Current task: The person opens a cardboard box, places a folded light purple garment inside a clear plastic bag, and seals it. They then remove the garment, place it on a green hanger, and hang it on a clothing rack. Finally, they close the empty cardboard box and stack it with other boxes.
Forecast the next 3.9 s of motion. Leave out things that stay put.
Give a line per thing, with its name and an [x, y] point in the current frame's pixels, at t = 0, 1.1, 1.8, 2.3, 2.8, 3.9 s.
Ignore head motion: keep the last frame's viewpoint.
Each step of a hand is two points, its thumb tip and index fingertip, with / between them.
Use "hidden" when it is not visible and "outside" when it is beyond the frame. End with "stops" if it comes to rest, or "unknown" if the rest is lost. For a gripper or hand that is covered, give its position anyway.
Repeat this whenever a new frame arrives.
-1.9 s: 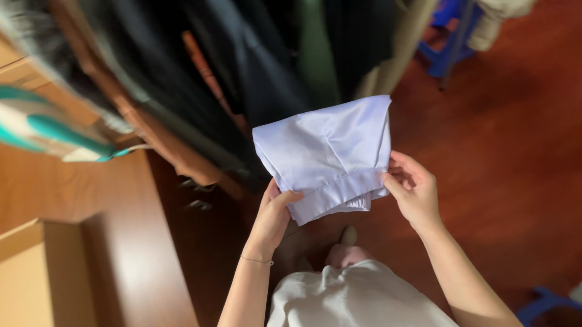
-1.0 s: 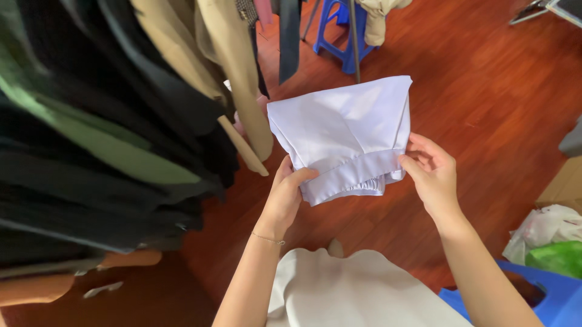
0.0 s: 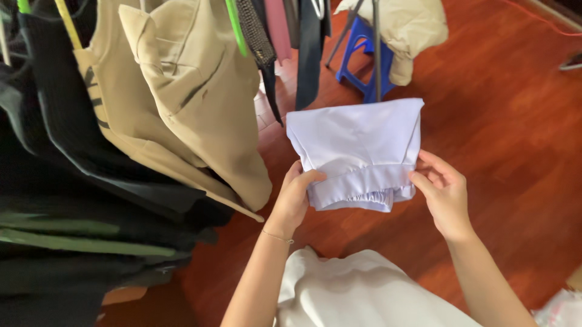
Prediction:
light purple shorts: [356, 154] [358, 176] [338, 176] [276, 197] [223, 214] [256, 190]
green plastic hanger: [236, 27] [236, 27] [236, 27] [236, 27] outside [333, 87]
left hand: [327, 177]/[321, 161] [339, 167]/[315, 170] [313, 207]/[313, 205] [211, 174]/[212, 177] [188, 167]/[191, 169] [215, 170]/[217, 168]
right hand: [408, 175]/[417, 150] [366, 151]/[360, 146] [338, 137]/[333, 137] [292, 138]/[281, 125] [203, 10]/[218, 2] [342, 170]/[331, 160]

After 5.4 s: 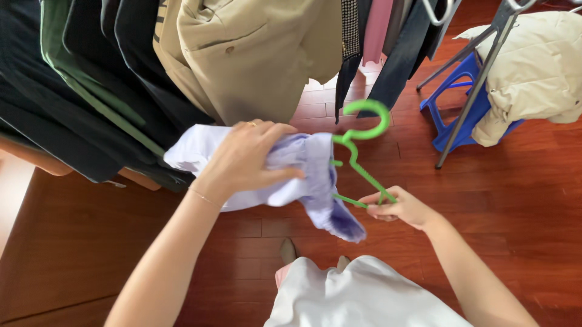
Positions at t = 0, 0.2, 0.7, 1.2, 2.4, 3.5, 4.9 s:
light purple shorts: [282, 177] [263, 182] [247, 185] [280, 181] [347, 172] [302, 23] [280, 64]
green plastic hanger: [347, 150] [334, 129] [299, 124] [325, 136] [322, 82] outside hidden
left hand: [300, 175]/[294, 133] [270, 144]/[258, 138] [233, 152]/[231, 141] [262, 163]/[268, 149] [305, 112]/[309, 107] outside [95, 261]/[91, 250]
right hand: [371, 211]/[361, 201] [441, 159]/[376, 160] [340, 187]/[340, 169] [372, 174]/[357, 141] [322, 155]/[333, 145] outside [250, 154]/[250, 151]

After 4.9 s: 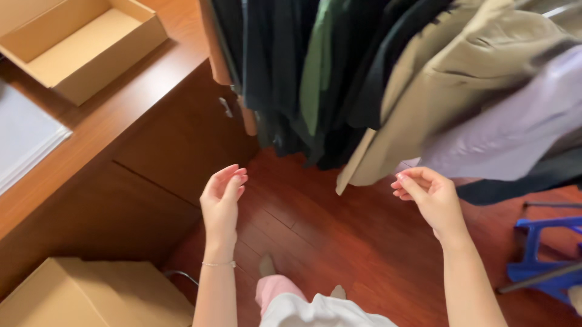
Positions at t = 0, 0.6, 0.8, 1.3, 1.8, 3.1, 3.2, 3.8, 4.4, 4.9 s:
brown cardboard box: [80, 47] [80, 47] [80, 47] [80, 47] [80, 47] [87, 30] [84, 27] [81, 20] [89, 29] [82, 29]
left hand: [239, 178]/[237, 165] [90, 204]/[93, 195] [69, 206]/[74, 198] [56, 178]/[57, 173] [51, 139]/[50, 137] outside outside [2, 36]/[5, 41] [25, 75]/[25, 70] [21, 77]/[43, 81]
right hand: [401, 178]/[400, 176] [251, 143]/[250, 148] [217, 140]/[217, 145] [183, 94]/[184, 99] [155, 57]/[159, 65] outside outside outside outside outside/[157, 14]

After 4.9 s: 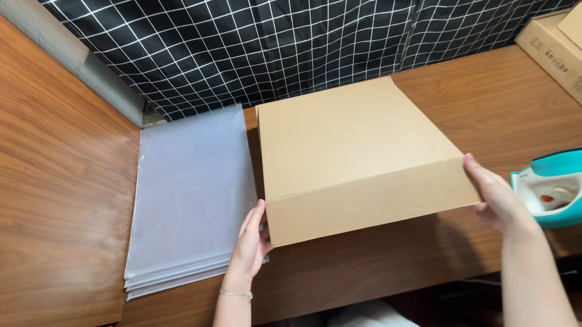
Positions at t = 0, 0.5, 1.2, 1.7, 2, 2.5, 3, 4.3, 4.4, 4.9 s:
brown cardboard box: [350, 154] [346, 156] [343, 166] [342, 169] [342, 165] [356, 136] [361, 97] [361, 106] [356, 106] [364, 106]
left hand: [262, 202]/[276, 207] [262, 199]/[279, 202] [251, 218]/[265, 224] [261, 224]/[260, 235] [269, 219]/[268, 215] [246, 193]/[257, 171] [244, 124]/[232, 88] [219, 112]/[236, 100] [238, 119]/[240, 112] [257, 140]/[230, 104]
right hand: [466, 154]/[448, 163] [460, 170]/[455, 169] [451, 183]/[457, 192] [451, 186]/[453, 193] [435, 186]/[435, 183] [510, 143]/[459, 128] [499, 46]/[492, 31] outside/[472, 18] [483, 30]/[465, 33] [502, 61]/[488, 26]

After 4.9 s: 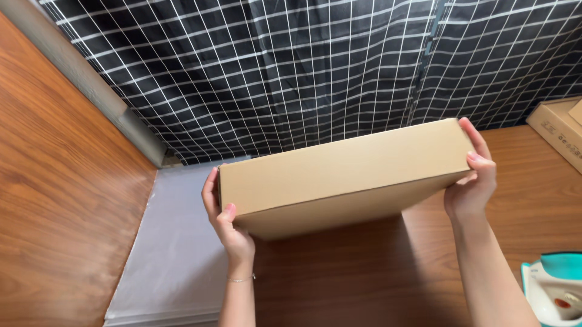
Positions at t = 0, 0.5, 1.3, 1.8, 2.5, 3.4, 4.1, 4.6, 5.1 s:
brown cardboard box: [344, 180] [356, 212] [353, 296] outside outside outside outside outside outside
left hand: [231, 206]/[216, 171] [253, 256]/[274, 244] outside outside outside unknown
right hand: [471, 156]/[462, 121] [483, 229]/[462, 217] outside [412, 326]/[397, 309] outside outside outside outside outside

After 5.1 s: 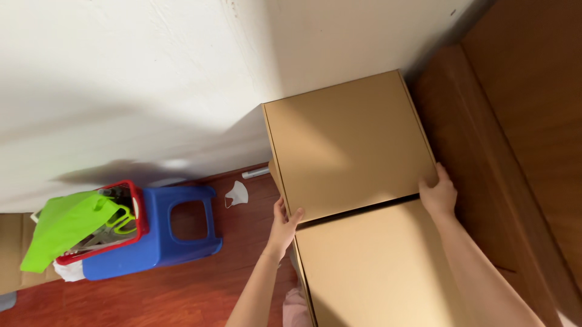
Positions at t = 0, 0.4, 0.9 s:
left hand: [304, 208]/[285, 196] [318, 241]/[296, 240] [328, 288]/[312, 289]
right hand: [422, 180]/[439, 166] [437, 224]/[459, 208] [441, 263]/[462, 257]

